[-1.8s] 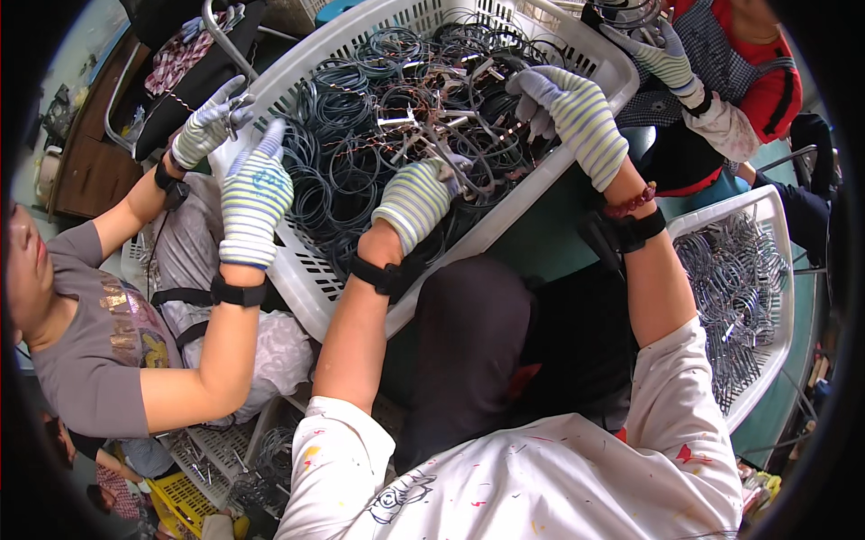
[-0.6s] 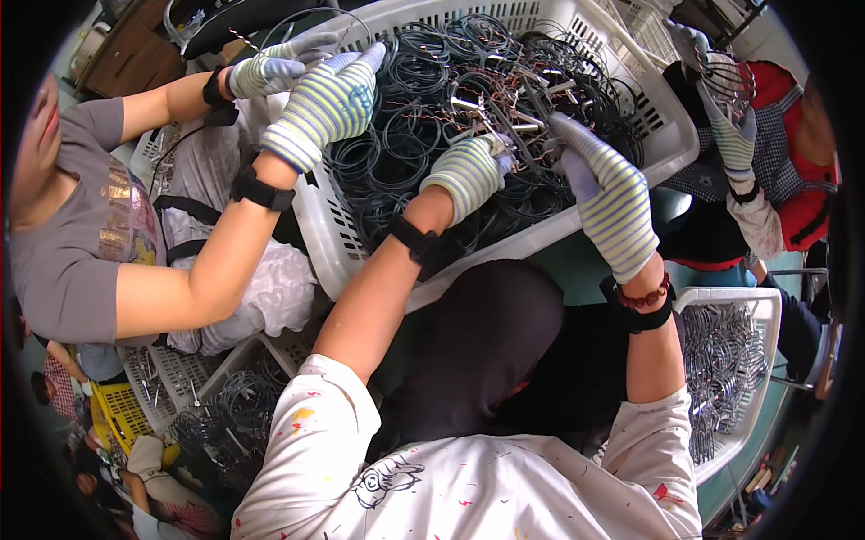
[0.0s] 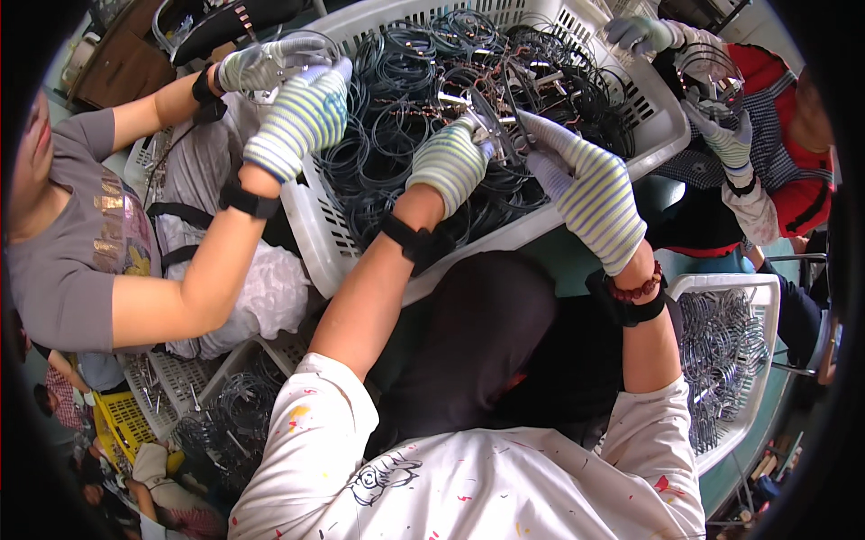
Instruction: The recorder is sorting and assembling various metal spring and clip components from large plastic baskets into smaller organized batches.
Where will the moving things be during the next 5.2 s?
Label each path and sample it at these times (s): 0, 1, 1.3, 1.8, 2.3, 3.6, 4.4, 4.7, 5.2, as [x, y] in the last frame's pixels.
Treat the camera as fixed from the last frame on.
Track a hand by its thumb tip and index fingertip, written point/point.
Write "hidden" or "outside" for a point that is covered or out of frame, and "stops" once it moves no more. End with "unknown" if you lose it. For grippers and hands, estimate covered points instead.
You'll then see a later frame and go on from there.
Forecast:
three-pronged metal rack with rings: [484, 119] [480, 112] [463, 82] [537, 45] outside hidden [499, 80] [492, 89] [499, 101]
left hand: [486, 144]/[479, 137] [504, 148]/[532, 175] [484, 119]/[511, 130] [545, 50]/[558, 52] [544, 27]/[556, 29] [476, 187]/[480, 179] [480, 71]/[501, 93] [493, 97]/[512, 124] [482, 111]/[499, 132]
right hand: [541, 159]/[532, 116] [556, 144]/[550, 115] [545, 154]/[536, 139] [577, 127]/[564, 116] [569, 122]/[554, 111] [611, 41]/[598, 36] [522, 90]/[511, 83] [520, 126]/[561, 47] [488, 132]/[506, 116]

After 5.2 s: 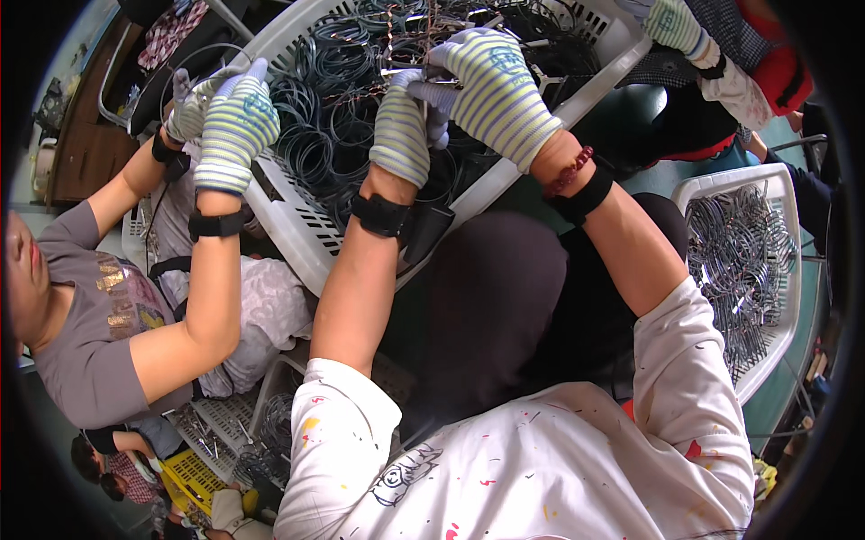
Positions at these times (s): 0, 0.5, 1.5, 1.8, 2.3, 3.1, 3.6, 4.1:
three-pronged metal rack with rings: [422, 57] [405, 64] [415, 50] [415, 46] [392, 47] [385, 55] stops
gray ring: hidden [409, 55] [415, 50] [415, 39] [388, 46] [390, 62] [392, 60] [397, 62]
gray ring: hidden hidden hidden hidden hidden hidden [503, 65] [468, 98]
left hand: [411, 73]/[436, 87] [400, 80]/[427, 90] [437, 86]/[443, 86] [422, 78]/[438, 88] [412, 74]/[423, 73] [413, 70]/[425, 62] [412, 69]/[423, 61] [428, 73]/[438, 63]
right hand: [417, 90]/[431, 68] [438, 83]/outside [451, 76]/[446, 32] [453, 75]/[463, 20] [467, 67]/[463, 22] [505, 130]/[508, 112] [512, 59]/[512, 56] [492, 55]/[484, 71]

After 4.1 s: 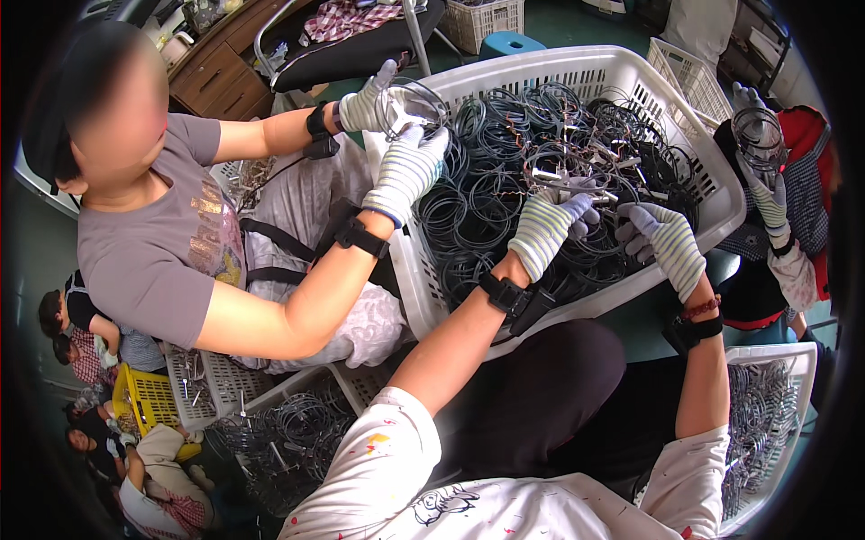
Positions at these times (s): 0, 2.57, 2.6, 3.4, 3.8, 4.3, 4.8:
three-pronged metal rack with rings: [561, 165] [564, 174] [564, 174] [576, 175] [593, 214] [587, 208] [584, 207]
gray ring: [565, 175] [573, 183] [572, 184] [574, 179] [593, 214] stops
gray ring: [604, 229] [627, 193] [626, 193] [683, 182] [659, 211] [641, 226] [639, 218]
left hand: [585, 197]/[594, 191] [592, 220]/[601, 212] [591, 220]/[600, 212] [576, 207]/[584, 185] [573, 241]/[599, 231] [572, 244]/[596, 233] [572, 242]/[592, 227]
right hand: [637, 204]/[623, 213] [652, 200]/[643, 203] [653, 199]/[644, 202] [714, 183]/[702, 179] [677, 184]/[668, 181] [670, 222]/[649, 221] [645, 241]/[645, 219]

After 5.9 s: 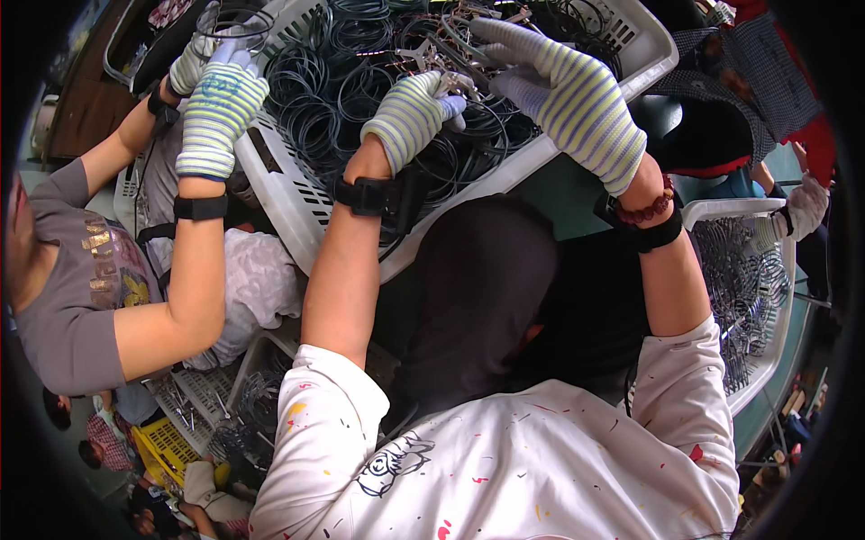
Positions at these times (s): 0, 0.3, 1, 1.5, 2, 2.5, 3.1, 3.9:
three-pronged metal rack with rings: [446, 57] [458, 35] [455, 41] [468, 35] [469, 37] [450, 23] [450, 30] [484, 78]
gray ring: [453, 57] [457, 42] [454, 43] [466, 43] [471, 40] [450, 26] [449, 41] [482, 86]
gray ring: [470, 43] [467, 17] [464, 22] [473, 25] [474, 21] [451, 11] [452, 30] [506, 86]
gray ring: hidden [488, 154] [491, 150] [478, 150] [474, 158] [478, 132] hidden hidden
gray ring: hidden hidden hidden hidden hidden hidden [576, 12] [548, 57]
left hand: [463, 98]/[465, 94] [469, 77]/[491, 86] [468, 75]/[489, 89] [463, 72]/[498, 91] [447, 63]/[500, 91] [442, 53]/[489, 71] [463, 70]/[478, 79] [489, 120]/[472, 135]
right hand: [512, 75]/[487, 22] [553, 53]/outside [523, 50]/[509, 27] [559, 34]/[543, 8] [526, 49]/[515, 25] [537, 44]/[527, 33] [619, 17]/[601, 20] [572, 86]/[551, 71]

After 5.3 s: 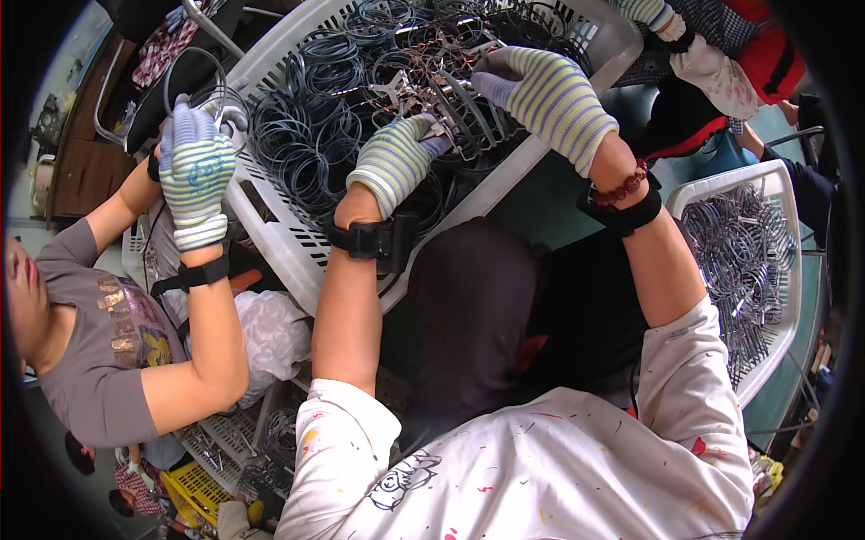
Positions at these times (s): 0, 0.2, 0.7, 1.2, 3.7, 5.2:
three-pronged metal rack with rings: [446, 101] [450, 95] [437, 97] [438, 97] [350, 83] [444, 101]
gray ring: [449, 108] [455, 104] [443, 107] [445, 105] [351, 87] [444, 107]
gray ring: [466, 104] [470, 104] [459, 102] hidden [347, 74] [459, 102]
gray ring: [487, 88] [485, 90] [470, 85] hidden [344, 62] [473, 91]
left hand: [442, 139]/[429, 127] [450, 139]/[434, 122] [437, 132]/[423, 123] [436, 134]/[419, 117] [374, 104]/[395, 101] [434, 141]/[437, 132]
right hand: [480, 78]/[488, 68] [474, 83]/[477, 65] [477, 88]/[474, 64] [466, 90]/[448, 47] [466, 155]/[465, 141] [503, 79]/[500, 70]

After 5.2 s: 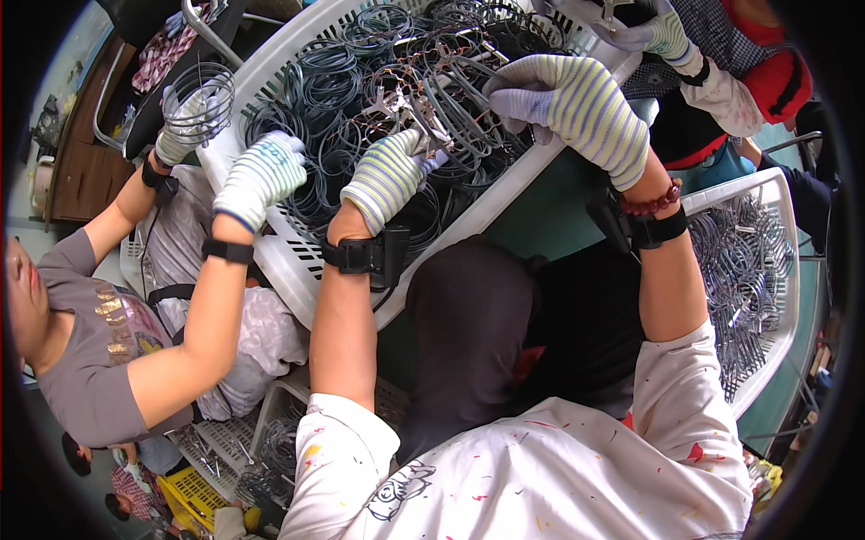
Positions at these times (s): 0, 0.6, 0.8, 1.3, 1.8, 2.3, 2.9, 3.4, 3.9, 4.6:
three-pronged metal rack with rings: [439, 115] [434, 106] [437, 105] [434, 100] [374, 70] [360, 77] [405, 86] [409, 81] [427, 89] [441, 111]
gray ring: [439, 121] [430, 114] [434, 114] [428, 106] [375, 77] [362, 88] [406, 100] [406, 98] [421, 99] [431, 118]
gray ring: [454, 116] [446, 108] [449, 108] [444, 98] [372, 63] [359, 72] [405, 84] [407, 83] [427, 86] [447, 111]
gray ring: [468, 105] [460, 95] [463, 96] [460, 86] [369, 49] [356, 57] [406, 68] [409, 68] [435, 73] [461, 104]
gray ring: [480, 92] [463, 87] [465, 88] [472, 76] [368, 35] [353, 40] [408, 52] [410, 53] [443, 63] [473, 97]
gray ring: hidden hidden hidden hidden hidden hidden [445, 36] [481, 28] [510, 48] [481, 81]
left hand: [429, 156]/[432, 146] [429, 148]/[418, 141] [433, 147]/[419, 139] [414, 143]/[411, 130] [394, 105]/[403, 111] [389, 105]/[404, 112] [419, 119]/[453, 127] [421, 123]/[454, 132] [415, 134]/[416, 131] [417, 153]/[410, 140]
right hand: [496, 97]/[494, 86] [501, 115]/[471, 85] [499, 116]/[470, 87] [538, 67]/[520, 52] [474, 172]/[468, 167] [475, 134]/[477, 131] [478, 55]/[466, 35] [523, 29]/[502, 20] [543, 24]/[527, 30] [491, 61]/[485, 92]

